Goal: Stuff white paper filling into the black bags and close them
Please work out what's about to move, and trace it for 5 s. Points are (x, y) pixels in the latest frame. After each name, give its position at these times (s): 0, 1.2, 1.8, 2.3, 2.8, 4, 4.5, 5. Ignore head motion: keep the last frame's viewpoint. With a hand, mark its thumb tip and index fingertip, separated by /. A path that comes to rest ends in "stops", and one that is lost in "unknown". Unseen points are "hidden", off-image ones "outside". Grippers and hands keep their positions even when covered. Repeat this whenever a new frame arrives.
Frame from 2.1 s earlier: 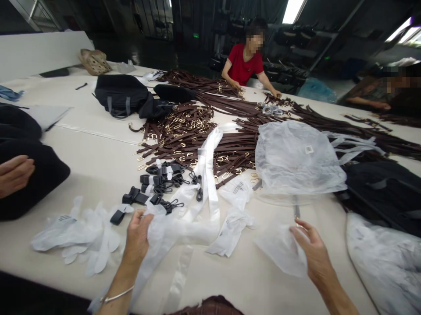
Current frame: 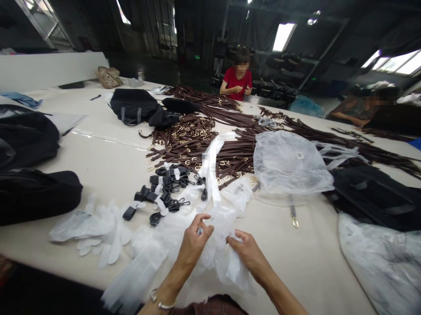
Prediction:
bunch of translucent plastic bags: (217, 249) (206, 223) (147, 190) (109, 169) stops
bundle of long white paper strips: (210, 179) (210, 179) (210, 179) (210, 179) (211, 193) (209, 183) (209, 184) (210, 192)
left hand: (214, 225)/(211, 219) (201, 228)/(202, 213) unknown
right hand: (224, 237)/(220, 237) (203, 213)/(205, 209) unknown

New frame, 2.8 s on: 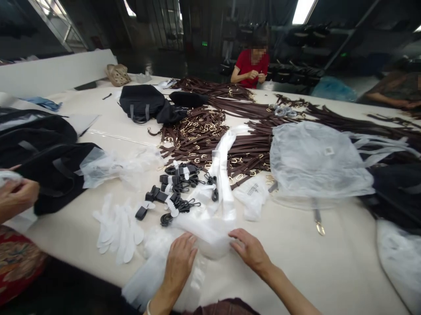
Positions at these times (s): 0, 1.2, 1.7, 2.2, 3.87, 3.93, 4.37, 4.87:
bundle of long white paper strips: (222, 194) (220, 182) (220, 185) (221, 194) (231, 125) (235, 108) (232, 125) (232, 125)
translucent plastic bag with black print: (253, 195) (253, 195) (253, 195) (253, 195) (253, 195) (253, 195) (253, 195) (237, 213)
folded black strap with clips: (213, 187) (213, 187) (214, 189) (205, 187) stops
left hand: (191, 247)/(195, 239) (201, 193)/(196, 182) (208, 195)/(209, 199) (219, 201)/(224, 206) unknown
right hand: (234, 243)/(230, 236) (233, 194)/(236, 192) (218, 197)/(215, 198) (224, 194)/(217, 200) (285, 81)/(285, 81) (292, 70)/(290, 71) (259, 151)/(258, 154) (246, 199)/(248, 206)

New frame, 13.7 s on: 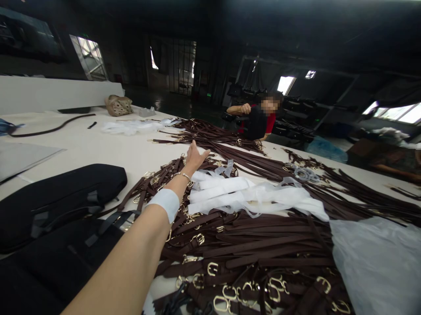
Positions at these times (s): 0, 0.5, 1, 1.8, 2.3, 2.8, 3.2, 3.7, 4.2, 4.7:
black bag with gray handles: (254, 124) (254, 124) outside (202, 308) hidden hidden hidden hidden outside hidden
left hand: (209, 150)/(193, 140) (162, 148)/(165, 153) (189, 258)/(191, 228) outside unknown

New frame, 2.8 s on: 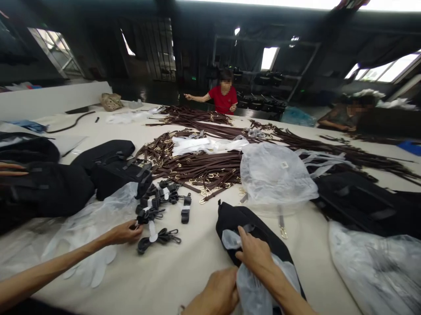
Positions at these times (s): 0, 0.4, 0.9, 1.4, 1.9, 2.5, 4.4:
translucent plastic bag with black print: (258, 282) (275, 293) (310, 297) (289, 259) (274, 268) (256, 277) (267, 296)
black bag with gray handles: (257, 241) (259, 244) (256, 246) (247, 223) (240, 255) (224, 242) (210, 267)
left hand: (240, 293)/(244, 284) (213, 275)/(220, 271) (220, 238)/(219, 219) (246, 265)/(245, 262) (221, 249)/(218, 232) (221, 287)/(216, 277) (172, 251)/(178, 251)
right hand: (244, 251)/(240, 226) (250, 273)/(241, 241) (288, 270)/(279, 263) (270, 226)/(269, 221) unknown

